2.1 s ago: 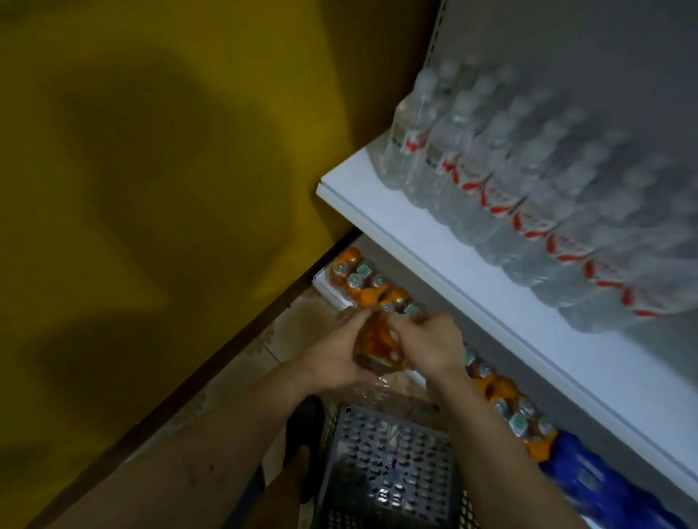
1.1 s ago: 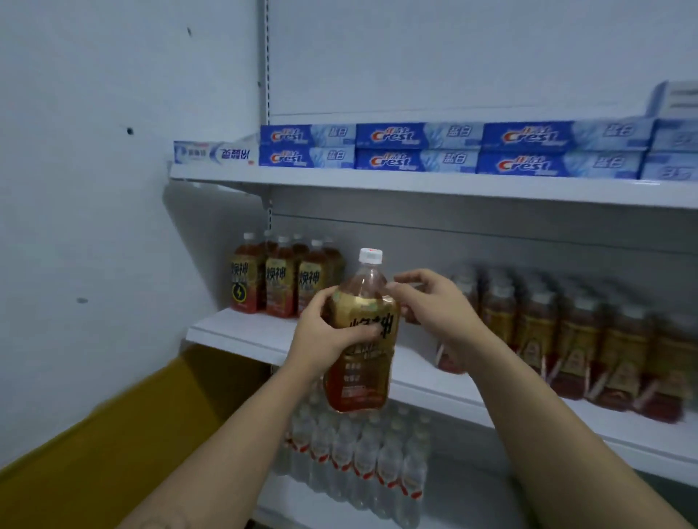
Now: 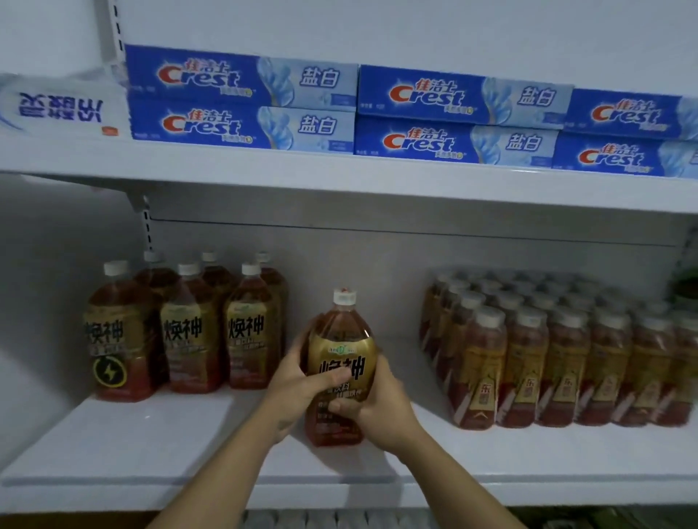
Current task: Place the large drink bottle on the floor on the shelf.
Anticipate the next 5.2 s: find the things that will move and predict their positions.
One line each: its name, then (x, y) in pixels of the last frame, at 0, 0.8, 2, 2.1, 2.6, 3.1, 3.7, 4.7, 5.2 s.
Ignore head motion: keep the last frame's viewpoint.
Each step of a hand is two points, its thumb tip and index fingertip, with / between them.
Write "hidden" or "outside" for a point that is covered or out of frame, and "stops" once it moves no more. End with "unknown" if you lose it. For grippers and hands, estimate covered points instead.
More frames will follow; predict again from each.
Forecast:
large amber drink bottle with gold label: (339, 373) (331, 337) (314, 315) (315, 314) (310, 301) stops
left hand: (357, 378)/(326, 322) (317, 348)/(303, 336) (301, 364)/(305, 345) (303, 361)/(304, 346) (307, 365)/(303, 362) (326, 474)/(334, 482) outside outside outside
right hand: (330, 406)/(354, 354) (319, 369)/(341, 322) (302, 355)/(330, 315) (304, 356)/(337, 322) (329, 365)/(340, 335) (354, 457)/(354, 409) outside outside outside

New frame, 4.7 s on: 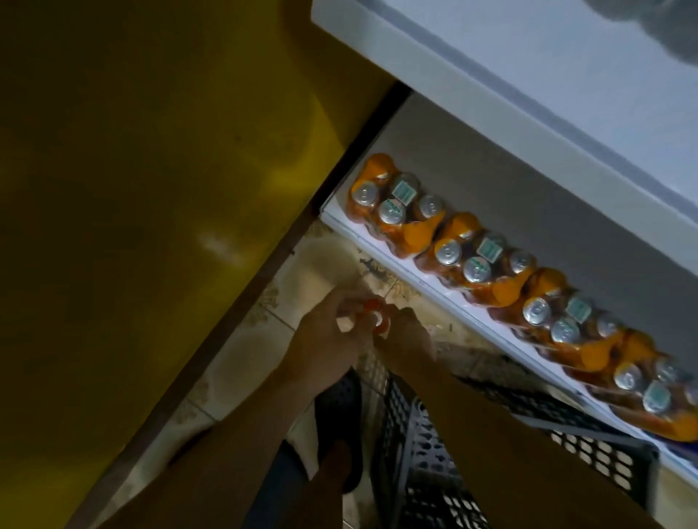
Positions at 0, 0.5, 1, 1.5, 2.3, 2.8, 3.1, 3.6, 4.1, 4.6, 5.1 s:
left hand: (376, 315)/(374, 301) (340, 319)/(338, 304) (356, 311)/(349, 264) unknown
right hand: (374, 332)/(384, 309) (365, 316)/(379, 308) (371, 332)/(378, 308) unknown

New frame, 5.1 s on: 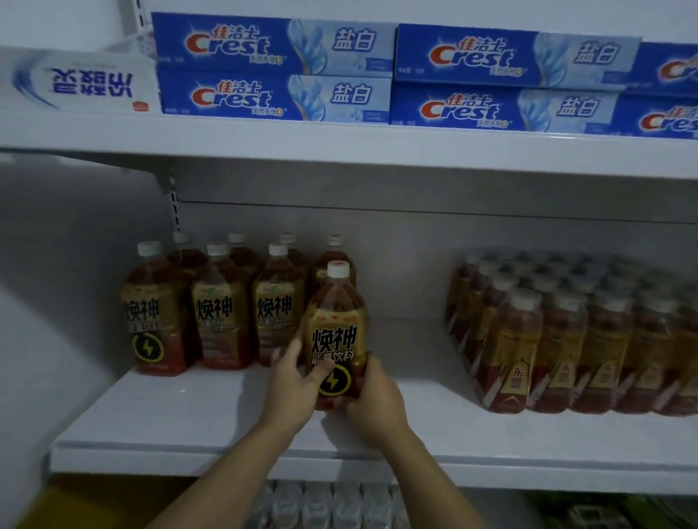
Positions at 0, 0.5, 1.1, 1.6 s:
large amber drink bottle with lightning logo: (334, 340) (343, 320) (333, 311) (333, 310)
left hand: (332, 356)/(316, 328) (332, 349)/(319, 337) (318, 346)/(314, 351) (320, 349)/(318, 348)
right hand: (336, 399)/(351, 366) (337, 368)/(359, 347) (338, 364)/(352, 347) (334, 363)/(351, 342)

